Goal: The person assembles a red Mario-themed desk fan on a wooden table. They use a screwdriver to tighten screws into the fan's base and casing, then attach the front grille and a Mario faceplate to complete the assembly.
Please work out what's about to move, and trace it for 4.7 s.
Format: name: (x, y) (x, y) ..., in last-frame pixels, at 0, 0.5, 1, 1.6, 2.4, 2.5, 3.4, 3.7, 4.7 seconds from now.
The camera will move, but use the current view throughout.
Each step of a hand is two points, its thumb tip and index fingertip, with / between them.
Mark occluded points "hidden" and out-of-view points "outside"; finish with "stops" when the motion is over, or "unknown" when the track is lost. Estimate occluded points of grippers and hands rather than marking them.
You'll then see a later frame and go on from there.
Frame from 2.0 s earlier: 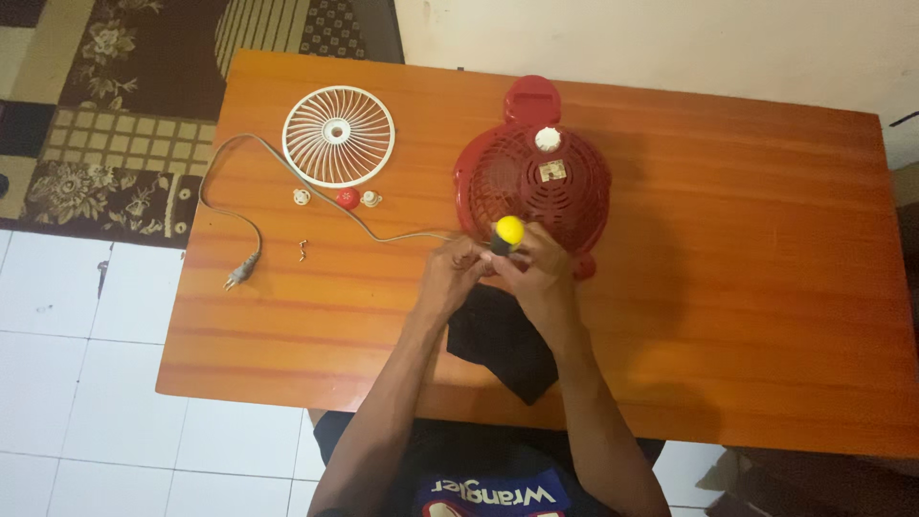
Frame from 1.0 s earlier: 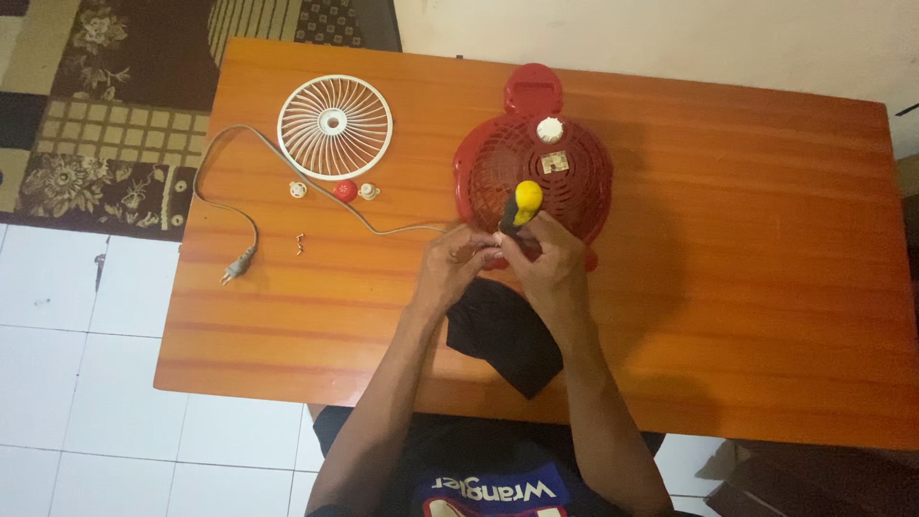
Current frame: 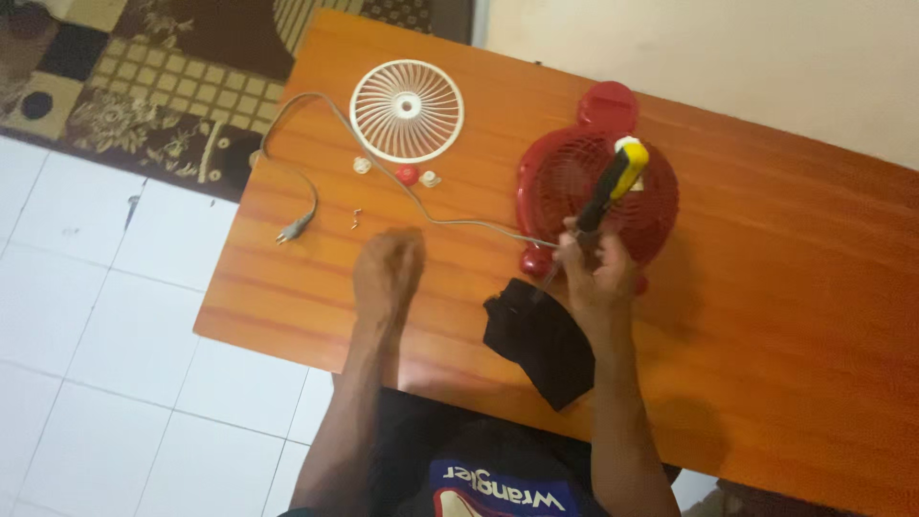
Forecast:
red desk fan body: (596, 194) (596, 194) (597, 197) (612, 206) (600, 197) stops
yellow and black screwdriver: (603, 198) (625, 234) (650, 278) (685, 260) (720, 214) (715, 206) (459, 211) (481, 204) (801, 298)
grey power cord with plug: (324, 99) (324, 99) (324, 99) (324, 99) (324, 99) (324, 99) (410, 158) (423, 155) (825, 177)
left hand: (417, 247)/(418, 252) (391, 237)/(388, 221) (528, 153)/(527, 133) (541, 183)/(532, 163) (540, 240)/(512, 221) (539, 244)/(507, 220) (315, 183)/(307, 181) (301, 178)/(291, 167) (738, 259)/(724, 250)
right hand: (565, 236)/(568, 224) (611, 266)/(617, 259) (619, 289)/(621, 292) (642, 268)/(655, 275) (681, 220)/(693, 240) (684, 214)/(693, 234) (466, 235)/(476, 234) (477, 222)/(489, 221) (767, 295)/(760, 305)

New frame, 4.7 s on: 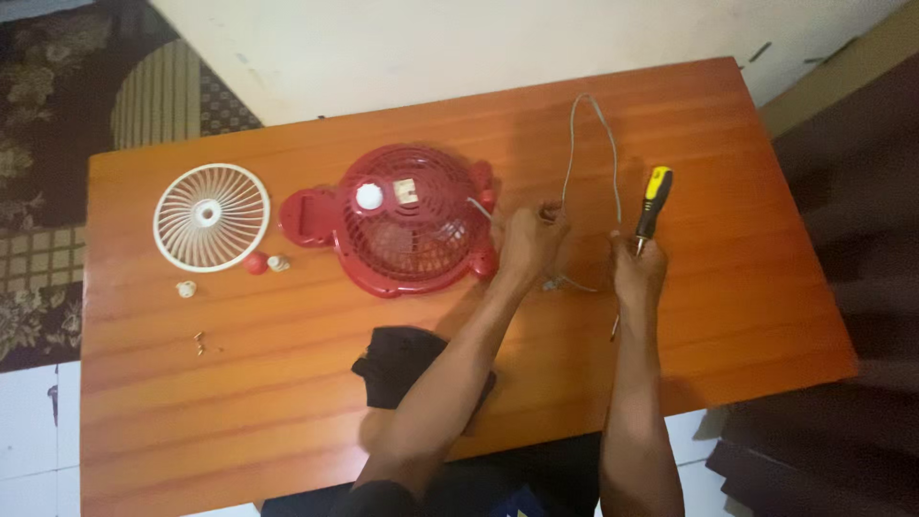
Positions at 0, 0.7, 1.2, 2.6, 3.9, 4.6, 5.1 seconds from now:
red desk fan body: (405, 218) (405, 218) (415, 215) (426, 229) stops
yellow and black screwdriver: (646, 223) (666, 208) (485, 258) (468, 275) (462, 298) (464, 285) (478, 289)
grey power cord with plug: (600, 115) (605, 166) stops
left hand: (564, 217)/(557, 211) (509, 292)/(516, 277) (362, 272)/(377, 276) (400, 299)/(391, 312) (439, 317)/(444, 311) (449, 307)/(444, 302) (452, 308)/(450, 305)
right hand: (617, 232)/(619, 243) (639, 235)/(641, 239) (474, 284)/(473, 286) (435, 289)/(449, 288) (448, 313)/(435, 292) (437, 302)/(450, 280) (434, 301)/(448, 275)

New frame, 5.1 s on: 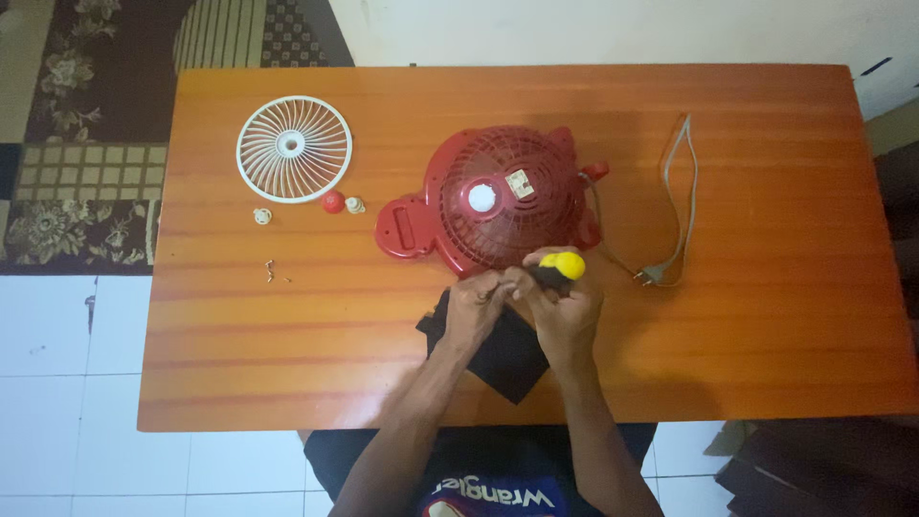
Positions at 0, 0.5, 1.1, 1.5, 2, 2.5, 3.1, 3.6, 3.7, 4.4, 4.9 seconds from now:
yellow and black screwdriver: (556, 271) (536, 255) (541, 259) (554, 257) (557, 251) (535, 256) (543, 249) (537, 244) (540, 246) (545, 239) (558, 235)
left hand: (515, 285)/(513, 281) (513, 284)/(516, 275) (510, 285)/(515, 275) (513, 280)/(515, 271) (507, 282)/(515, 271) (509, 283)/(517, 271) (514, 278)/(517, 271) (513, 276)/(512, 271) (515, 274)/(512, 271) (514, 280)/(517, 259) (511, 277)/(521, 263)
right hand: (508, 277)/(526, 252) (521, 280)/(521, 259) (517, 277)/(512, 252) (515, 269)/(527, 251) (514, 266)/(536, 237) (527, 278)/(529, 245) (513, 282)/(521, 244) (511, 276)/(536, 240) (514, 271)/(538, 252) (519, 273)/(521, 259) (525, 268)/(525, 247)

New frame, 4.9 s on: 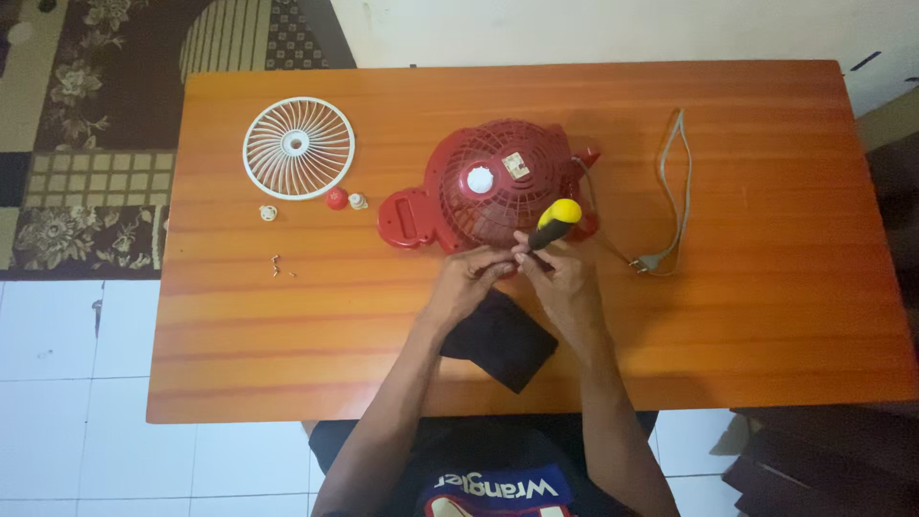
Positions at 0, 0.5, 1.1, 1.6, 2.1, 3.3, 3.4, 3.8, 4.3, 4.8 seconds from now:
yellow and black screwdriver: (551, 225) (549, 225) (555, 229) (550, 250) (551, 229) (335, 254) (314, 260) (298, 253) (414, 257) (570, 221)
small metal screw: hidden hidden hidden hidden hidden (319, 306) (299, 309) (290, 302) (277, 293) (263, 284)
left hand: (507, 269)/(516, 255) (508, 269)/(515, 258) (510, 266)/(515, 255) (509, 270)/(514, 262) (507, 267)/(515, 258) (329, 307)/(325, 312) (314, 307)/(307, 308) (282, 292)/(275, 289) (291, 269)/(282, 259) (421, 218)/(411, 192)
right hand: (520, 258)/(520, 238) (520, 259)/(517, 241) (521, 257)/(523, 242) (519, 262)/(520, 250) (522, 259)/(524, 246) (337, 296)/(345, 293) (322, 300)/(332, 298) (308, 284)/(319, 281) (415, 292)/(427, 303) (559, 252)/(554, 250)

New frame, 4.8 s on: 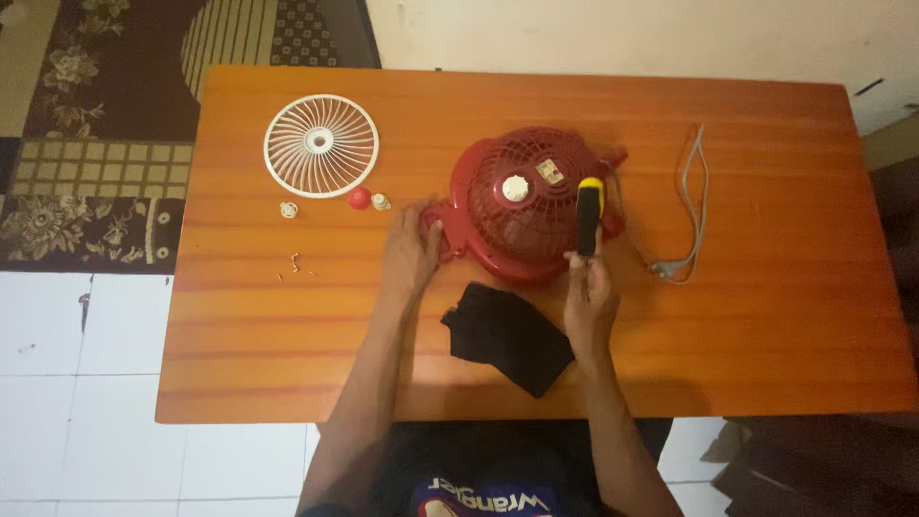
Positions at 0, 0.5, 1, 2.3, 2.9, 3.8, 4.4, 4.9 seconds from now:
red desk fan body: (526, 203) (524, 201) (514, 191) (512, 185) stops
yellow and black screwdriver: (587, 230) (644, 183) (601, 215) (561, 214) (556, 210) (559, 229) stops
left hand: (440, 221)/(430, 194) (474, 272)/(452, 254) (506, 263)/(519, 247) (520, 255)/(530, 243) (518, 254)/(530, 241) (523, 258)/(531, 249) (523, 254)/(518, 250) (524, 253)/(522, 254)
right hand: (577, 260)/(569, 258) (626, 210)/(613, 201) (565, 231)/(558, 237) (535, 234)/(559, 224) (540, 239)/(554, 213) (529, 244)/(544, 218) (524, 247)/(540, 236) (529, 255)/(535, 236)

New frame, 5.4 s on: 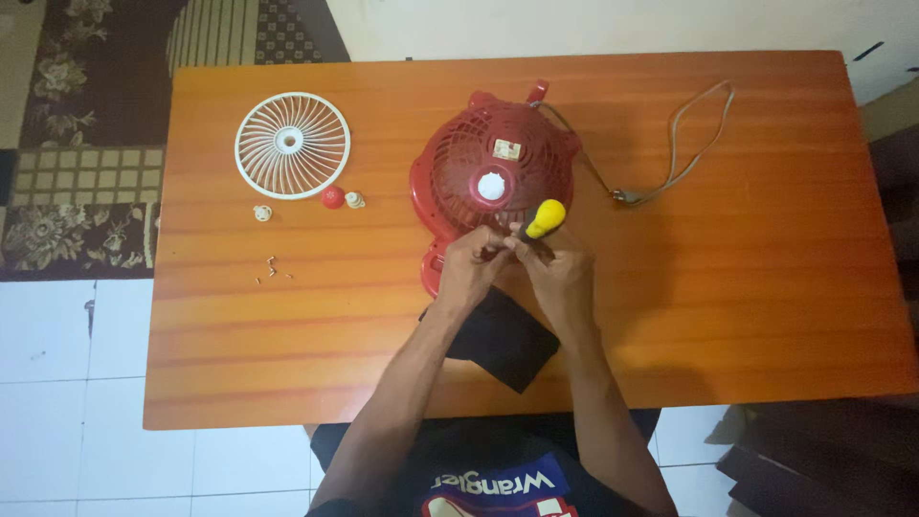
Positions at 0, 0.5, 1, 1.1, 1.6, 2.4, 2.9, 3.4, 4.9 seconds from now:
red desk fan body: (491, 174) (493, 173) (492, 174) (491, 175) (491, 175) (491, 175) (492, 173) (493, 173) (484, 193)
yellow and black screwdriver: (541, 223) (530, 212) (547, 215) (538, 207) (521, 208) (542, 203) (525, 206) (548, 215) (460, 160)
left hand: (512, 249)/(510, 243) (510, 247)/(511, 242) (514, 249)/(514, 236) (513, 251)/(516, 237) (509, 248)/(509, 241) (508, 250)/(516, 234) (507, 246)/(511, 239) (513, 248)/(514, 233) (376, 283)/(374, 276)
right hand: (512, 239)/(519, 230) (512, 241)/(529, 239) (516, 235)/(518, 221) (515, 236)/(512, 222) (511, 237)/(525, 228) (521, 234)/(516, 219) (509, 241)/(525, 232) (517, 234)/(523, 223) (441, 231)/(433, 224)

